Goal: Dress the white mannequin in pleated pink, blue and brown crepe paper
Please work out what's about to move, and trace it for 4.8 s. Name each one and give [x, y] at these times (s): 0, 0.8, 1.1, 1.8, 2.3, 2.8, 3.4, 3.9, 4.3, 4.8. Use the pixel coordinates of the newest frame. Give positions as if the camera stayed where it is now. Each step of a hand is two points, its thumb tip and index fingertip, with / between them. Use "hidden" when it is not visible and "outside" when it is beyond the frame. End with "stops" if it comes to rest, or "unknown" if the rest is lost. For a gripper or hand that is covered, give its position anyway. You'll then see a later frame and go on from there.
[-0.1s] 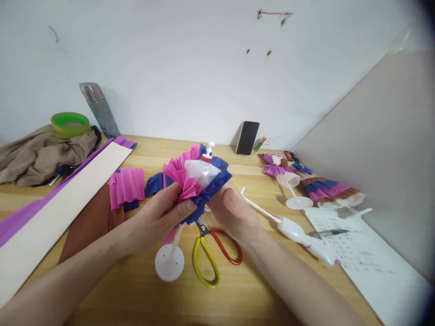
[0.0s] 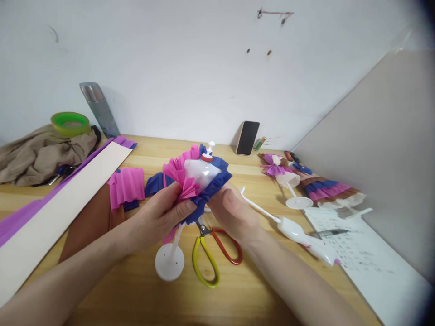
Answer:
white mannequin with pink and blue pleated paper: [191, 195] [189, 207] [187, 208] [188, 208] [187, 201] [188, 200] [188, 199] [186, 204] [158, 176] [158, 182]
left hand: [197, 198]/[185, 208] [200, 193]/[194, 202] [194, 183]/[196, 196] [198, 190]/[195, 201] [193, 184]/[191, 196] [195, 182]/[196, 189] [195, 180]/[197, 185] [195, 184]/[193, 196] [158, 154]/[168, 166] [164, 164]/[170, 179]
right hand: [226, 192]/[193, 185] [194, 188]/[188, 188] [190, 189]/[186, 188] [191, 188]/[187, 189] [195, 183]/[198, 203] [196, 181]/[199, 200] [201, 180]/[201, 196] [190, 187]/[190, 197] [197, 205]/[198, 209] [211, 213]/[202, 218]

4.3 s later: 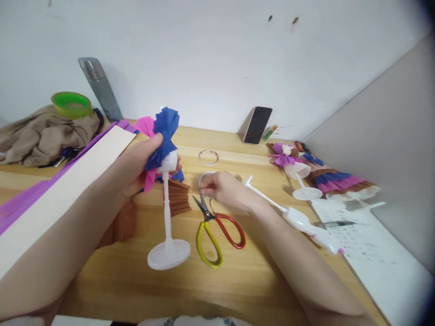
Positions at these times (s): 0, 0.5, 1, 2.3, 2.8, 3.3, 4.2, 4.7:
white mannequin with pink and blue pleated paper: [164, 158] [164, 165] [175, 199] [134, 186] [138, 186] [154, 195] [170, 211] [186, 240]
blue crepe paper scrap with pink strip: [161, 168] [161, 168] [161, 168] [161, 168] [180, 163] [172, 164] [176, 165] [176, 165]
left hand: [164, 136]/[175, 149] [171, 145]/[177, 162] [183, 180]/[188, 189] [142, 163]/[147, 177] [144, 165]/[150, 180] [165, 176]/[166, 186] [183, 196]/[181, 204] [205, 231]/[201, 242]
right hand: [203, 191]/[203, 195] [215, 199]/[207, 203] [216, 193]/[208, 197] [181, 188]/[174, 182] [195, 168]/[192, 162] [185, 178]/[182, 181] [199, 161]/[193, 156] [212, 204]/[190, 216]

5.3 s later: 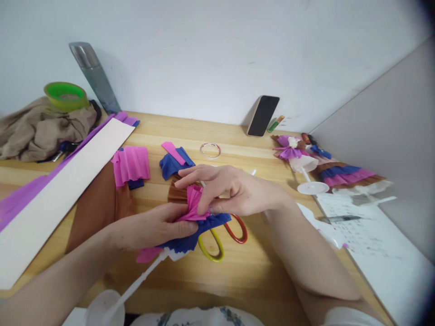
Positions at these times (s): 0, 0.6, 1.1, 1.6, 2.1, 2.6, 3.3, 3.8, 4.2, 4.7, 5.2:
white mannequin with pink and blue pleated paper: [184, 234] [181, 233] [172, 211] [149, 186] [152, 190] [151, 190] [150, 189] [151, 183] [154, 183] [160, 187] [160, 188]
pleated brown crepe paper piece: [177, 193] [177, 193] [178, 194] [178, 194] [179, 194] [178, 203] [178, 194] [181, 173] [176, 177] [172, 177] [171, 180]
left hand: [203, 226]/[206, 224] [199, 225]/[196, 231] [188, 201]/[186, 205] [160, 168]/[160, 178] [165, 171]/[166, 180] [162, 170]/[164, 180] [163, 169]/[164, 180] [158, 162]/[159, 173] [155, 166]/[155, 179] [161, 171]/[156, 185] [164, 173]/[160, 185]
right hand: [206, 207]/[202, 222] [197, 190]/[179, 188] [202, 169]/[192, 169] [186, 208]/[182, 206] [184, 183]/[185, 186] [179, 215]/[180, 196] [188, 196]/[184, 197] [178, 179]/[183, 179] [173, 184]/[182, 178] [166, 193]/[172, 191] [167, 193]/[182, 204]

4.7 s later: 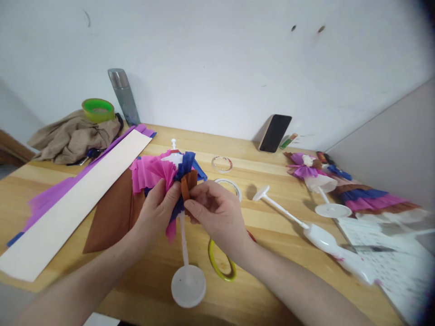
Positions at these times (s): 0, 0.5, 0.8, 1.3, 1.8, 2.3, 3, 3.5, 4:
white mannequin with pink and blue pleated paper: [178, 196] [179, 197] [179, 197] [180, 198] [180, 199] [181, 200] [182, 200] [171, 191] [168, 188]
pleated brown crepe paper piece: [189, 187] [188, 189] [189, 191] [186, 199] [185, 200] [187, 202] [193, 204] [180, 198] [184, 197]
left hand: [181, 181]/[175, 193] [183, 182]/[178, 193] [182, 183]/[178, 194] [183, 185]/[178, 196] [184, 184]/[179, 196] [180, 182]/[178, 196] [190, 185]/[187, 190] [176, 174]/[178, 176] [173, 173]/[175, 170]
right hand: [185, 202]/[190, 200] [185, 202]/[199, 214] [187, 202]/[200, 218] [190, 203]/[198, 224] [187, 201]/[196, 224] [188, 202]/[199, 224] [206, 193]/[218, 211] [199, 175]/[200, 200] [195, 180]/[201, 191]

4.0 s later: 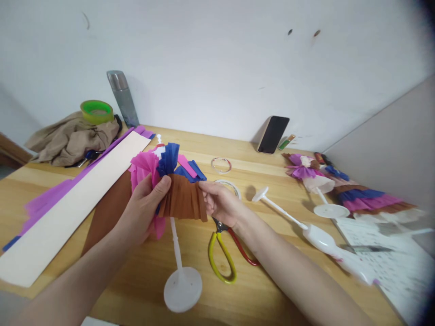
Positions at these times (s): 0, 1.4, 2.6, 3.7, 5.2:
white mannequin with pink and blue pleated paper: [167, 190] [178, 198] [184, 203] [180, 196] [183, 199]
pleated brown crepe paper piece: [184, 198] [189, 200] [195, 203] [191, 194] [192, 198]
left hand: [173, 174]/[174, 172] [187, 183]/[189, 181] [191, 191]/[194, 184] [187, 185]/[184, 185] [191, 187]/[189, 188]
right hand: [195, 181]/[200, 192] [195, 188]/[193, 182] [203, 186]/[207, 179] [195, 188]/[204, 204] [193, 191]/[196, 191]

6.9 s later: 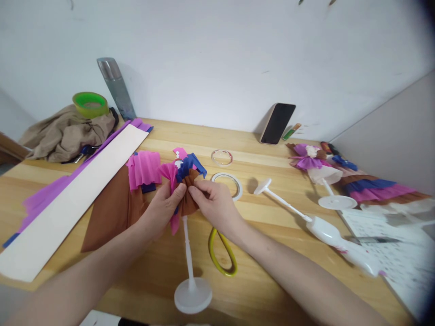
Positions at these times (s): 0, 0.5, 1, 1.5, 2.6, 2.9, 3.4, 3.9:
right hand: [190, 188]/[203, 203] [194, 184]/[205, 199] [191, 185]/[201, 199] [193, 185]/[202, 193] [191, 188]/[196, 179] [190, 188]/[196, 187] [192, 185]/[198, 190] [189, 185]/[198, 184]

